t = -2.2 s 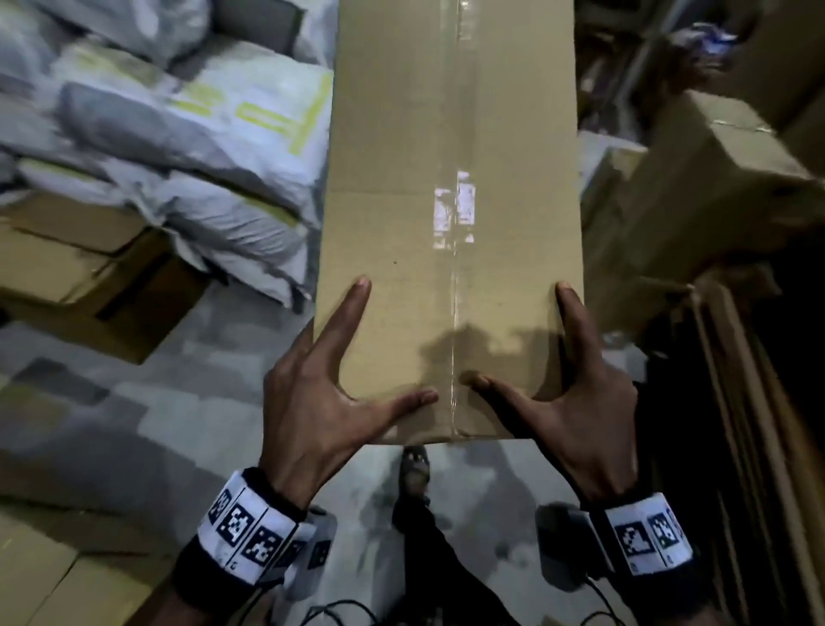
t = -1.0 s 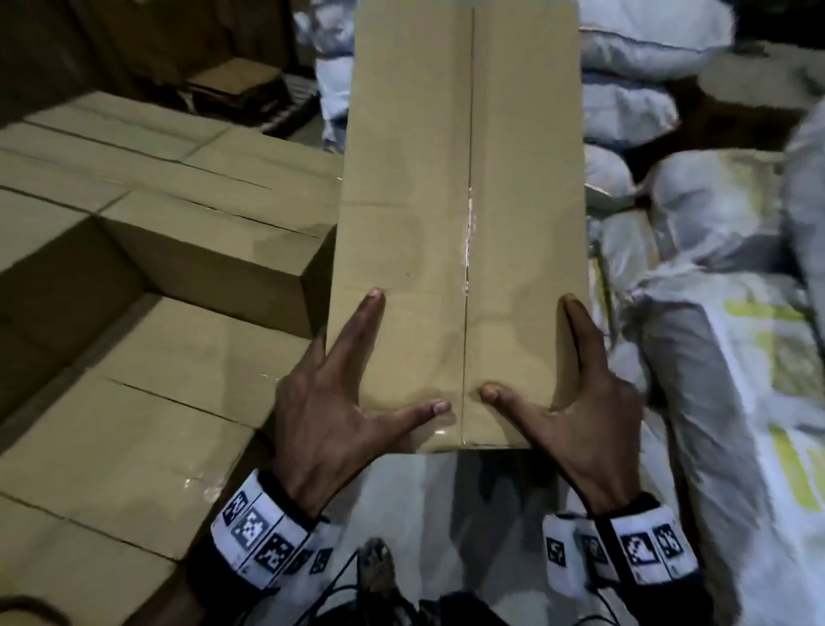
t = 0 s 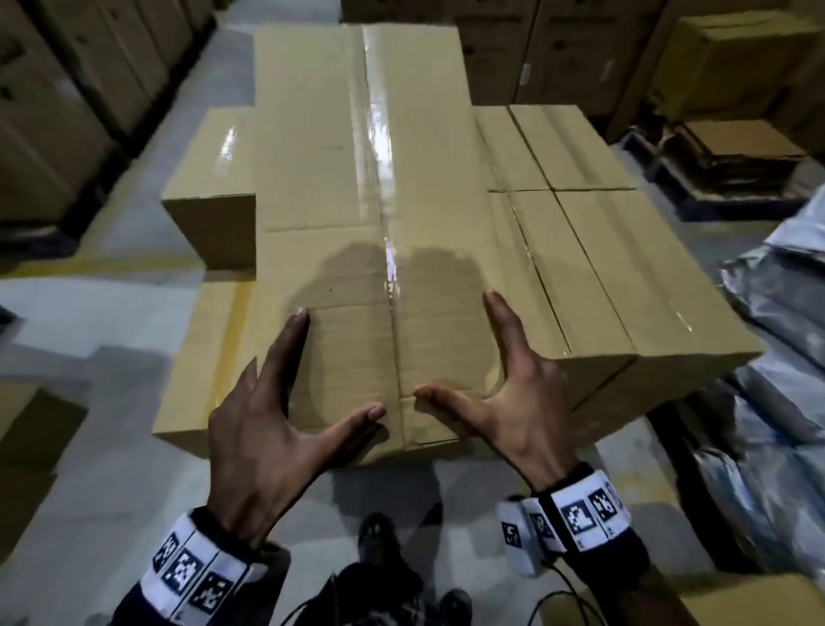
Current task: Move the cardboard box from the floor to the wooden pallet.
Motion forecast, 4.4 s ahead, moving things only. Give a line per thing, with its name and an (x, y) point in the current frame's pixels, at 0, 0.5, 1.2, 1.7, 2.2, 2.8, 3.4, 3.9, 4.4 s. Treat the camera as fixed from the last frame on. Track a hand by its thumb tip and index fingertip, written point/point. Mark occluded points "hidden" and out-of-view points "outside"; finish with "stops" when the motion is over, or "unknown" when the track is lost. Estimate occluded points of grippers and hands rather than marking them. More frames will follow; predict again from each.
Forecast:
taped brown cardboard box: (380, 226) (400, 285) (421, 303) (422, 317) (424, 318) (425, 307) (422, 296) (421, 288) (420, 286)
left hand: (376, 419)/(304, 313) (378, 362)/(338, 304) (420, 359)/(379, 311) (420, 369)/(380, 325) (411, 428)/(392, 349) (407, 412)/(394, 337) (403, 396)/(394, 321) (400, 384)/(392, 314) (398, 381)/(390, 312)
right hand: (424, 389)/(494, 289) (415, 351)/(470, 296) (457, 345)/(488, 310) (461, 362)/(475, 340) (487, 418)/(488, 345) (496, 398)/(491, 343) (497, 382)/(486, 326) (496, 371)/(483, 316) (492, 372)/(480, 313)

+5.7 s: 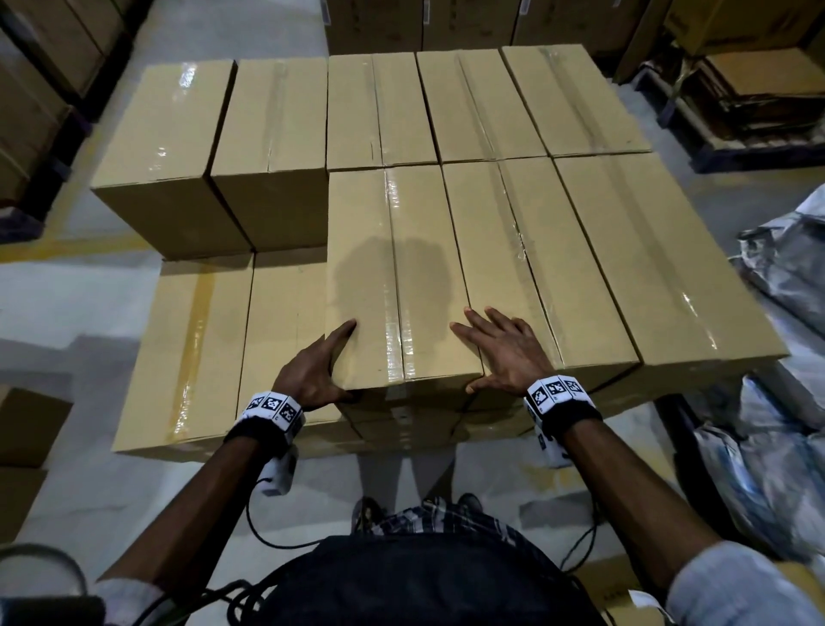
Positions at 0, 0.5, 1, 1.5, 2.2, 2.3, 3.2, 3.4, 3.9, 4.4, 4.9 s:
creased brown cardboard box: (28, 426) (28, 426) (28, 426) (28, 426) (28, 426) (28, 426) (28, 426) (28, 426) (28, 426) outside outside
left hand: (359, 399)/(352, 317) (355, 398)/(348, 318) (357, 405)/(342, 330) (315, 434)/(291, 391) outside outside outside outside outside outside outside
right hand: (467, 388)/(455, 318) (466, 384)/(453, 318) (463, 384)/(455, 322) (351, 414)/(335, 371) outside outside outside outside outside outside/(37, 380) outside/(7, 369)

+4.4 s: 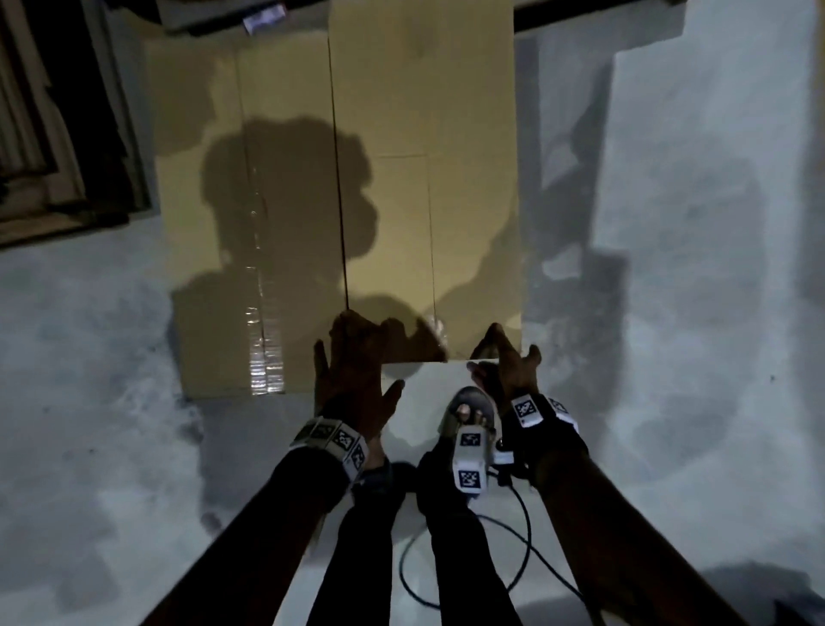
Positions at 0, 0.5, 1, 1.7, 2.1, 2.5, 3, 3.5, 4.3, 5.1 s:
creased brown cardboard box: (428, 174) (440, 157) (436, 166) (584, 53) hidden hidden hidden hidden hidden hidden
left hand: (399, 380)/(388, 318) (445, 355)/(432, 296) (454, 299)/(410, 249) (648, 279)/(539, 136) unknown
right hand: (492, 325)/(532, 343) (524, 300)/(557, 288) (497, 269)/(531, 215) (709, 238)/(821, 111) unknown

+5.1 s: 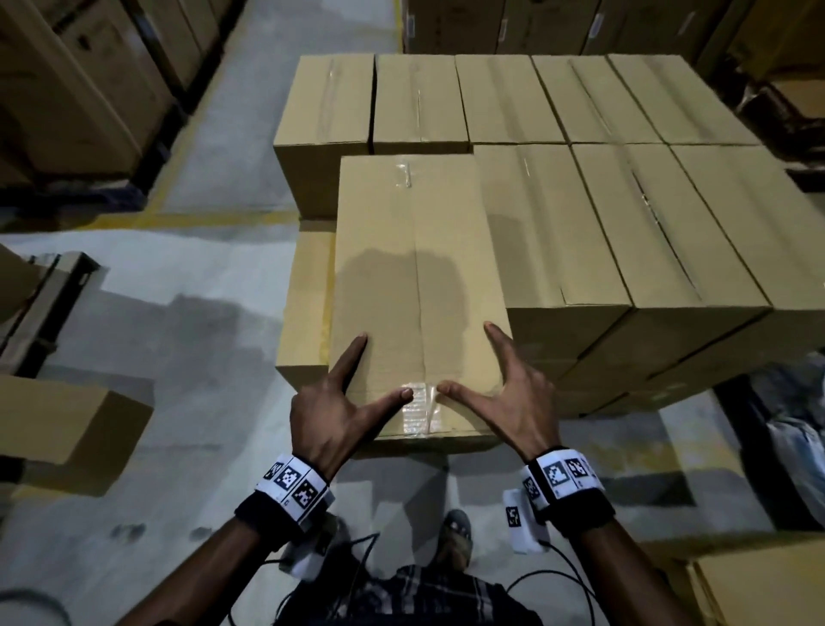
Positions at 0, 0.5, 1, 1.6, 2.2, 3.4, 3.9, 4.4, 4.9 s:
creased brown cardboard box: (416, 287) (422, 274) (426, 285) (429, 281) (426, 249) (427, 218) stops
left hand: (407, 386)/(361, 330) (417, 361)/(376, 315) (424, 367)/(384, 325) (383, 409)/(388, 327) (390, 361)/(387, 293) (387, 319)/(383, 266) stops
right hand: (442, 383)/(490, 321) (441, 353)/(487, 308) (456, 350)/(487, 318) (488, 403)/(486, 343) (481, 352)/(480, 299) (479, 319)/(475, 265) stops

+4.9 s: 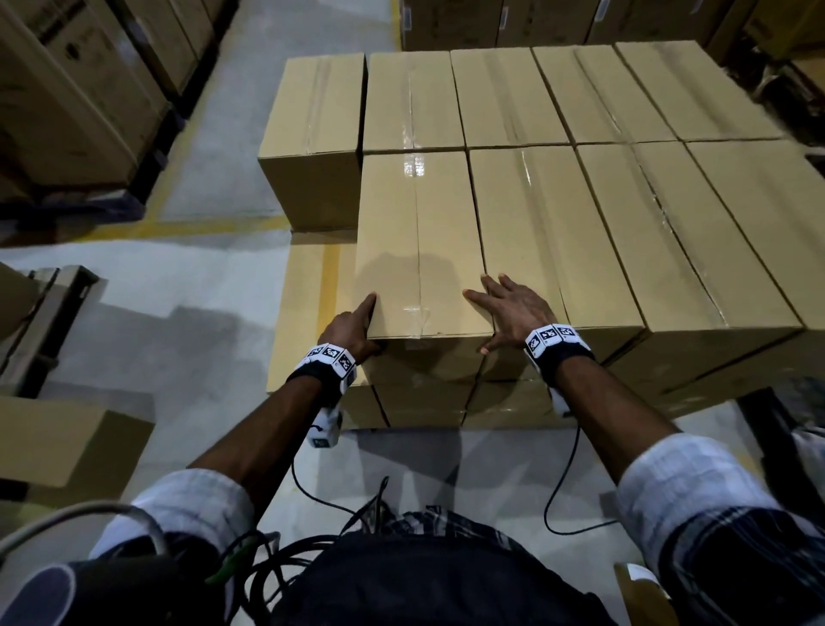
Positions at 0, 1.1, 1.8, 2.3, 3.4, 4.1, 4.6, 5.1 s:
creased brown cardboard box: (419, 243) (332, 256) (332, 256) hidden hidden hidden hidden hidden
taped brown cardboard box: (67, 449) (67, 449) (67, 449) (67, 449) (60, 441) outside outside outside
left hand: (381, 349)/(372, 291) (142, 420)/(124, 402) outside outside (47, 439)/(10, 458) outside outside outside
right hand: (478, 353)/(465, 285) (155, 401)/(146, 363) outside (9, 401)/(14, 385) (46, 425)/(49, 401) outside outside outside

